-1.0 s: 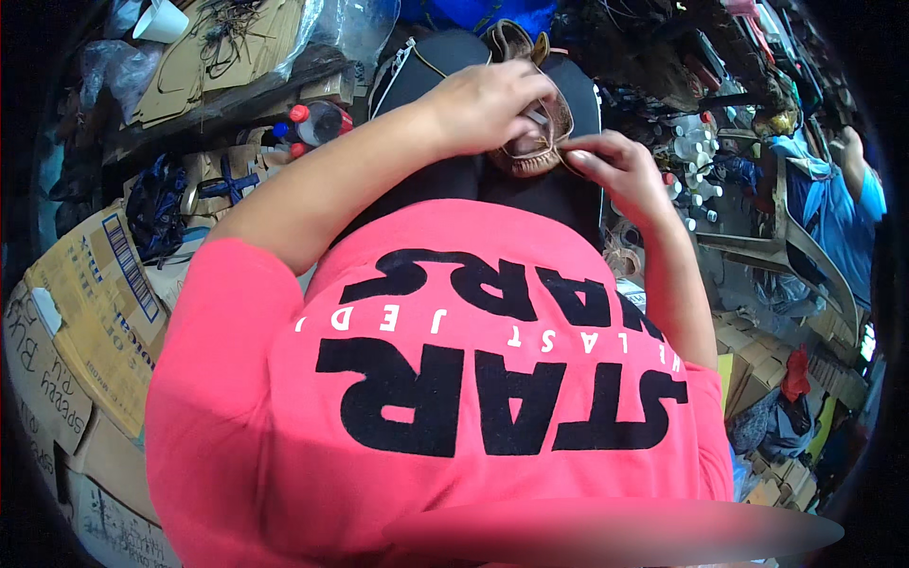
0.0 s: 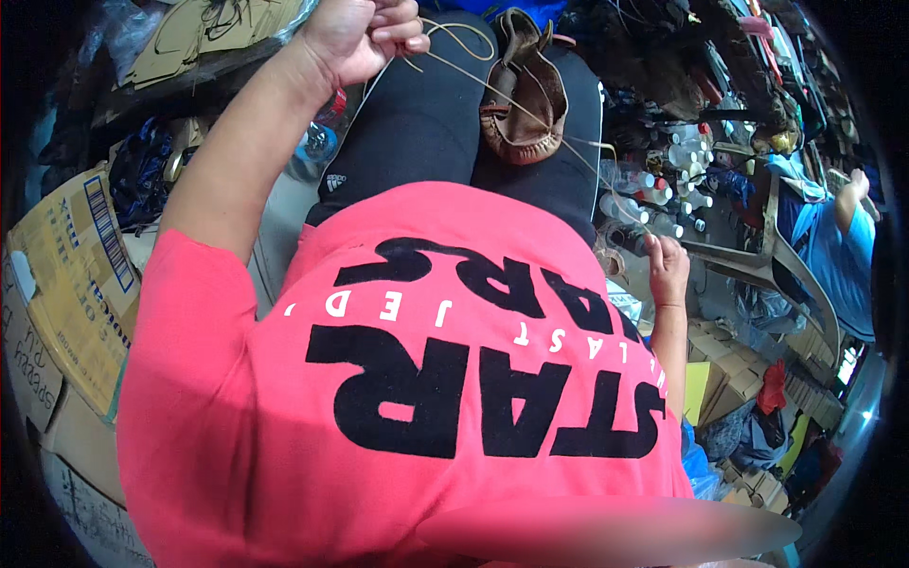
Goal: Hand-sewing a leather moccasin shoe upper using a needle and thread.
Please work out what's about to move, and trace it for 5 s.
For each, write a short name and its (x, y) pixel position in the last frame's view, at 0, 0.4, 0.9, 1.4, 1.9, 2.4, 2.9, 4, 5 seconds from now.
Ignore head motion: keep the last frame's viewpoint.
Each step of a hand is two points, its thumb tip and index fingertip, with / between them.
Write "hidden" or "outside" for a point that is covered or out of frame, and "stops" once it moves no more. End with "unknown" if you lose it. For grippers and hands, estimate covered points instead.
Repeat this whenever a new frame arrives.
brown leather moccasin: (523, 97) (523, 97) (524, 91) (547, 78) (549, 75) (537, 78) (539, 92) (534, 86) (532, 86)
tan sewing thread: (504, 97) (468, 104) (470, 100) (470, 100) (470, 100) (470, 100) (559, 132) (549, 123) (546, 122)
metal sewing needle: hidden hidden hidden hidden hidden hidden (588, 130) (567, 134) (561, 129)
left hand: outside/(363, 0) outside (510, 40)/(484, 21) (493, 13)/(493, 6) (543, 95)/(542, 71) (532, 159)/(530, 136) (538, 99)/(554, 96) (540, 110)/(551, 107) (546, 111)/(557, 110)
right hand: (649, 238)/(652, 253) (698, 233)/(691, 216) (550, 126)/(563, 113) (567, 136)/(571, 151) (563, 132)/(571, 136) (570, 140)/(583, 151) (605, 155)/(602, 144) (584, 156)/(575, 138) (580, 143)/(576, 132)

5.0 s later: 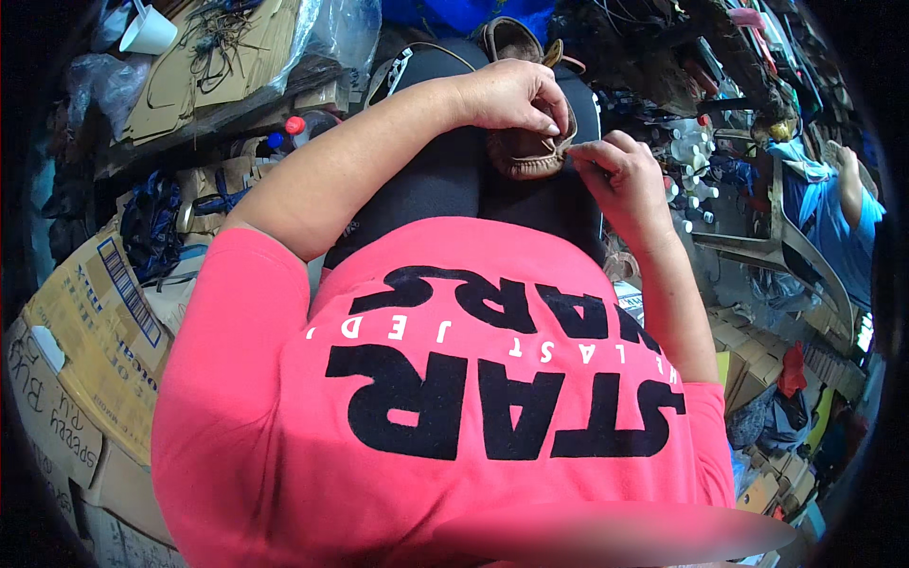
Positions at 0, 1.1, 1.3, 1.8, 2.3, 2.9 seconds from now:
tan sewing thread: (550, 148) (549, 155) (549, 155) (550, 155) (551, 155) (563, 162)

